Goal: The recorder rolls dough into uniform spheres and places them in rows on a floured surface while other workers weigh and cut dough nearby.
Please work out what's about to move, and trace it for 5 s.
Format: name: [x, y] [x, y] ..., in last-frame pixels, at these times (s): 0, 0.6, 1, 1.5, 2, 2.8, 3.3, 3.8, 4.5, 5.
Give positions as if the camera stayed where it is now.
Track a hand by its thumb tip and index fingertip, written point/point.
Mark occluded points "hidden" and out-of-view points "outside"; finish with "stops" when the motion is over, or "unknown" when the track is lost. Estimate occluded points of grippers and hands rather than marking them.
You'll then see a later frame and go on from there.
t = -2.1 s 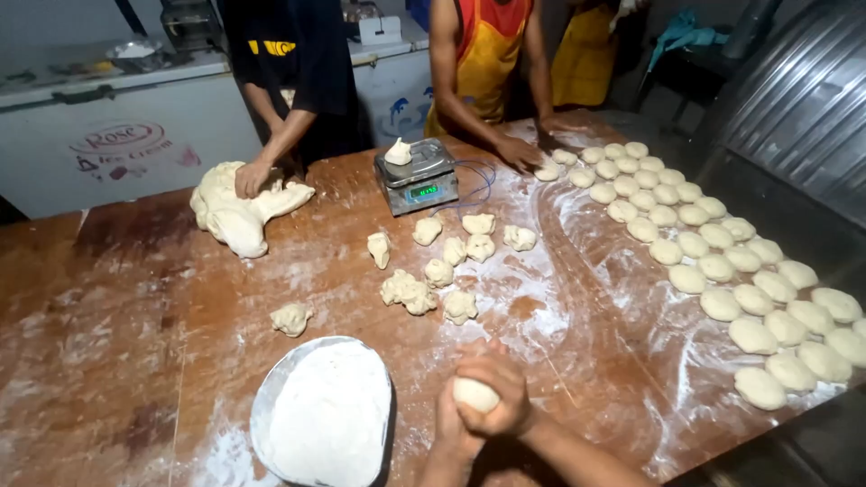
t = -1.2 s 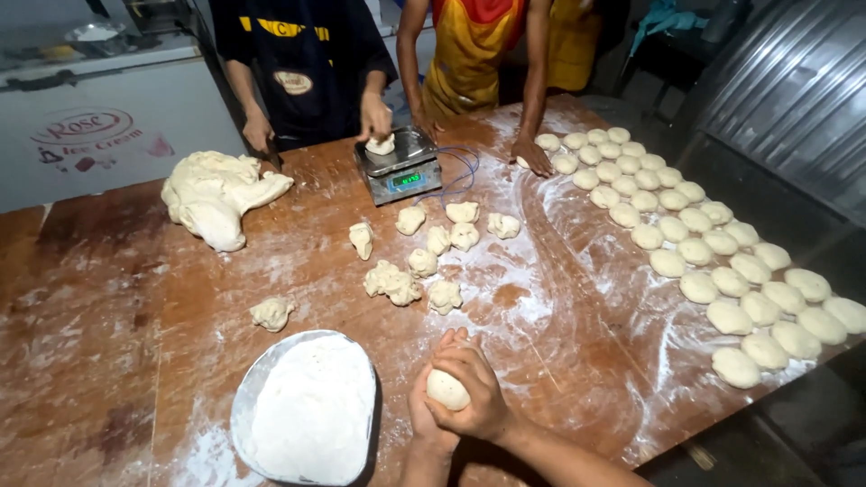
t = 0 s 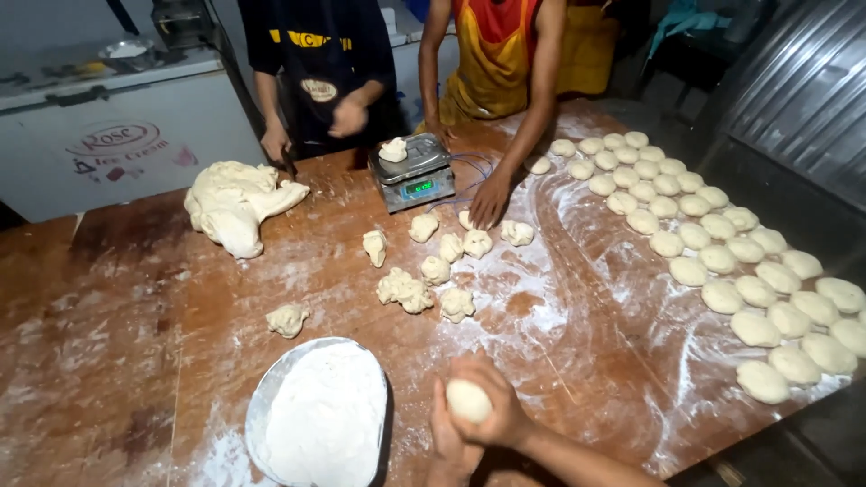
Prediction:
smooth dough ball: [468, 400] [470, 391] [449, 401] [458, 392] [475, 411] [478, 421] [480, 426] [449, 421] [463, 406] [440, 420]
left hand: [435, 383]/[470, 365] [441, 386]/[469, 367] [414, 377]/[453, 346] [435, 373]/[450, 348] [454, 379]/[464, 360] [441, 443]/[435, 418] [429, 421]/[425, 398] [419, 403]/[428, 395] [435, 404]/[441, 398] [402, 401]/[422, 401]
right hand: [453, 410]/[453, 375] [455, 400]/[459, 358] [434, 424]/[439, 378] [452, 412]/[458, 347] [453, 429]/[454, 384] [457, 426]/[460, 377] [466, 414]/[474, 410] [457, 401]/[452, 403] [461, 368]/[461, 386] [429, 400]/[433, 382]

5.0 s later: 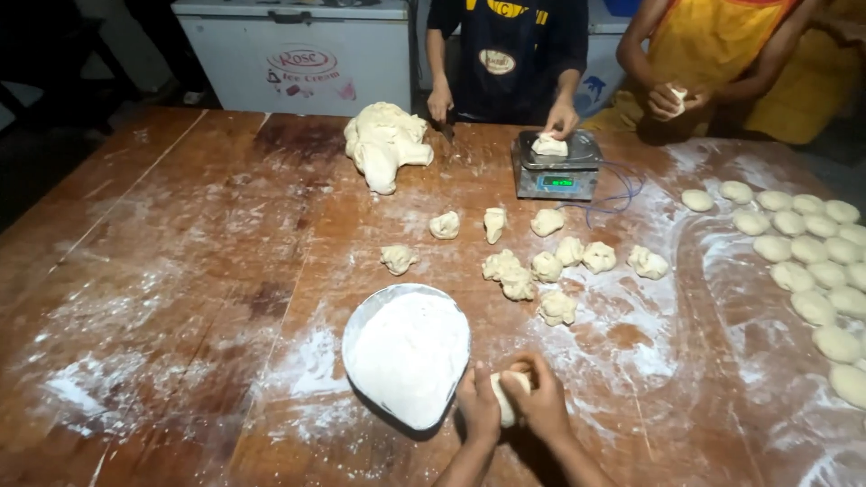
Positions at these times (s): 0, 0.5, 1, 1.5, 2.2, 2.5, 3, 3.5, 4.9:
smooth dough ball: [509, 395] [521, 385] [520, 384] [524, 388] [527, 375] [512, 391] [666, 463] hidden [775, 460]
left hand: [478, 364]/[493, 373] [500, 373]/[516, 372] [487, 356]/[508, 372] [506, 375]/[517, 368] [496, 364]/[503, 361] [482, 362]/[498, 370] [523, 397]/[524, 392] [518, 400]/[519, 397] [513, 393]/[514, 391]
right hand: [509, 372]/[515, 359] [532, 352]/[539, 365] [516, 367]/[529, 348] [532, 360]/[532, 373] [535, 358]/[536, 360] [518, 372]/[517, 378] [680, 440]/[672, 443] [642, 400]/[676, 379] [756, 474]/[784, 463]

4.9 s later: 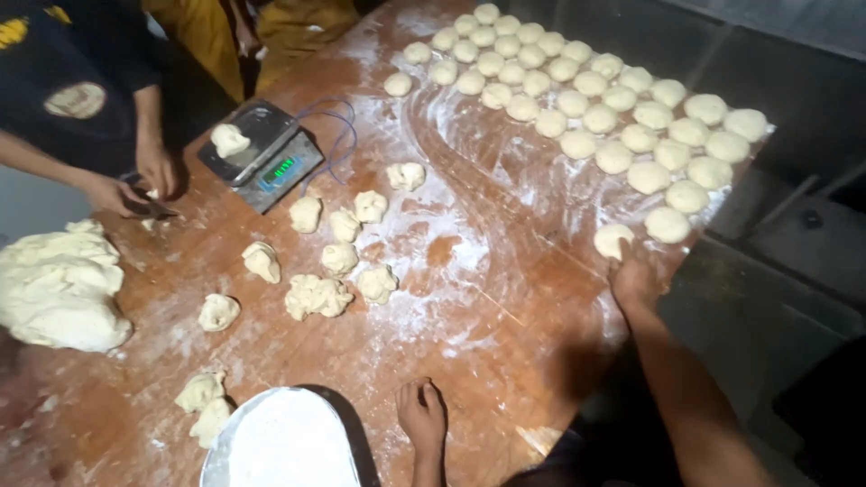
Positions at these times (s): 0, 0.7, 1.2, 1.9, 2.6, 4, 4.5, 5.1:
pale dough portion: [376, 283] [376, 283] [354, 276] [415, 375] [404, 373] [383, 412] [411, 393] [404, 411]
left hand: [427, 384]/[427, 380] [437, 378]/[435, 377] [442, 365]/[440, 371] [394, 363]/[403, 359] [386, 372]/[399, 354] [367, 395]/[371, 382] [388, 386]/[349, 398] [358, 401]/[366, 388]
right hand: [611, 261]/[619, 238] [586, 197]/[593, 187] [355, 283]/[358, 257] [417, 334]/[413, 345] [405, 330]/[400, 341] [393, 394]/[381, 379] [405, 336]/[416, 329] [379, 375]/[377, 337]

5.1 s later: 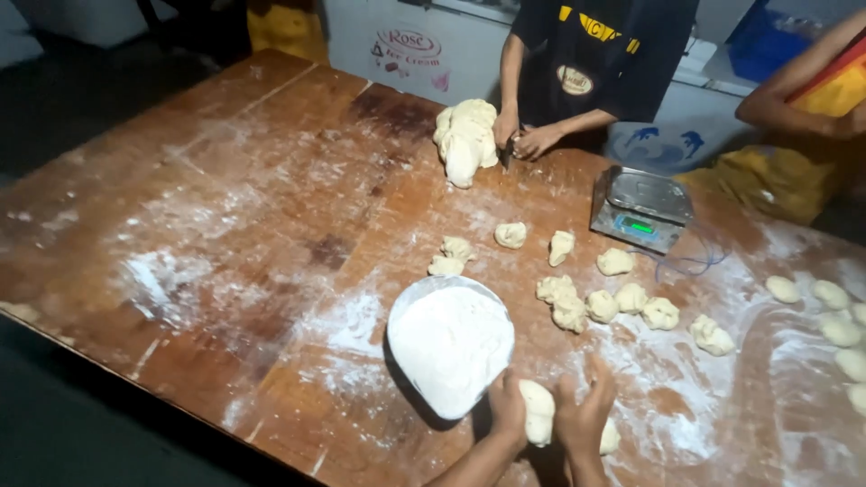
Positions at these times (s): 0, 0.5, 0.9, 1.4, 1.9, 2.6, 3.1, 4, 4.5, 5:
pale dough portion: [536, 410] [546, 418] [529, 399] [533, 382] [554, 381] [531, 396] [524, 376] [529, 377] [550, 369] [533, 375]
left hand: [509, 367]/[519, 369] [530, 391]/[536, 389] [503, 366]/[521, 379] [504, 349]/[519, 357] [521, 360]/[542, 359] [512, 351]/[524, 364] [486, 341]/[509, 350] [501, 345]/[530, 332] [530, 349]/[557, 334] [526, 348]/[548, 331]
right hand: [568, 373]/[593, 358] [545, 394]/[551, 385] [539, 376]/[536, 386] [529, 385]/[538, 355] [538, 376]/[556, 352] [542, 385]/[535, 365] [503, 381]/[514, 360] [509, 391]/[531, 345] [524, 377]/[553, 345] [515, 387]/[546, 345]

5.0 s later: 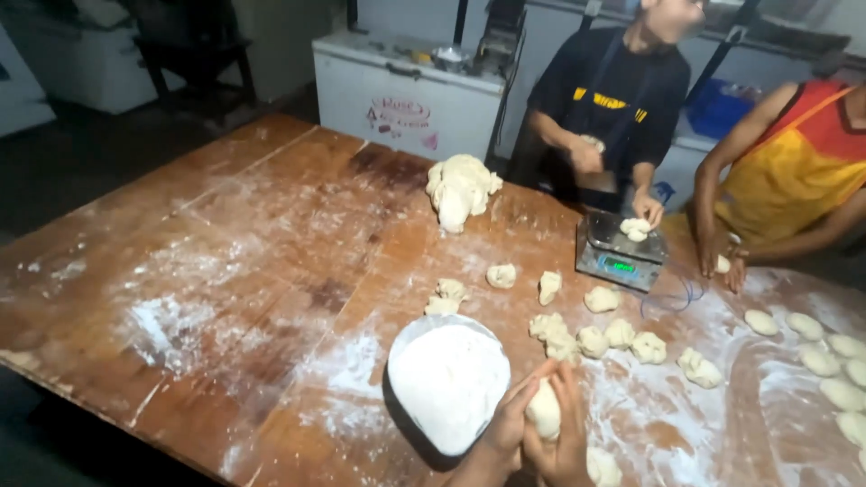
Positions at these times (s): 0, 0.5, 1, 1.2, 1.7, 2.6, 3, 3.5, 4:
pale dough portion: [543, 409] [566, 419] [558, 417] [545, 431] [553, 452] [604, 448] [572, 441] [564, 419] [578, 424]
left hand: [534, 382]/[554, 365] [550, 394]/[572, 392] [535, 388]/[561, 375] [535, 391]/[556, 384] [551, 413]/[572, 395] [584, 435]/[605, 417] [543, 389]/[588, 381] [540, 374]/[583, 364] [560, 395]/[583, 382]
right hand: [525, 422]/[553, 378] [548, 418]/[568, 383] [547, 416]/[563, 392] [531, 447]/[556, 416] [532, 453]/[564, 418] [598, 443]/[642, 407] [549, 458]/[579, 407] [548, 422]/[577, 381] [561, 428]/[583, 371]

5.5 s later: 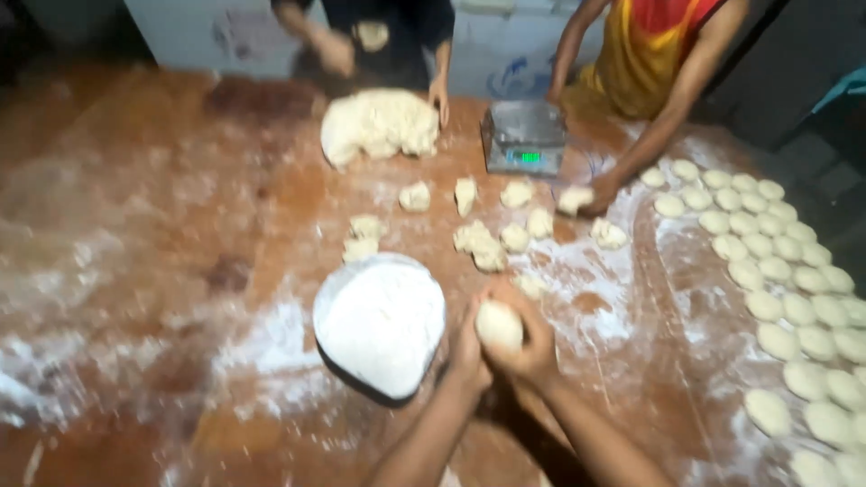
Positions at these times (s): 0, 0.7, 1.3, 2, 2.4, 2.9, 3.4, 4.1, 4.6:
pale dough portion: [499, 326] [505, 362] [515, 394] [526, 426] [542, 428] [578, 431] [691, 360] [718, 350] [718, 350]
lumpy dough portion: [539, 347] [539, 347] [539, 347] [539, 347] [539, 347] [539, 347] [544, 350] [636, 335] [604, 326]
left hand: [473, 298]/[493, 286] [474, 324]/[491, 310] [463, 439]/[452, 445] [510, 391]/[513, 412] [517, 400]/[520, 405] [556, 391]/[558, 406] [546, 349]/[526, 333] [592, 330]/[590, 333] [555, 321]/[553, 312]
right hand: [481, 336]/[495, 294] [487, 374]/[508, 336] [466, 418]/[481, 366] [524, 410]/[529, 405] [558, 405]/[547, 410] [581, 404]/[582, 401] [686, 349]/[699, 349] [647, 335]/[636, 329] [600, 308]/[587, 319]

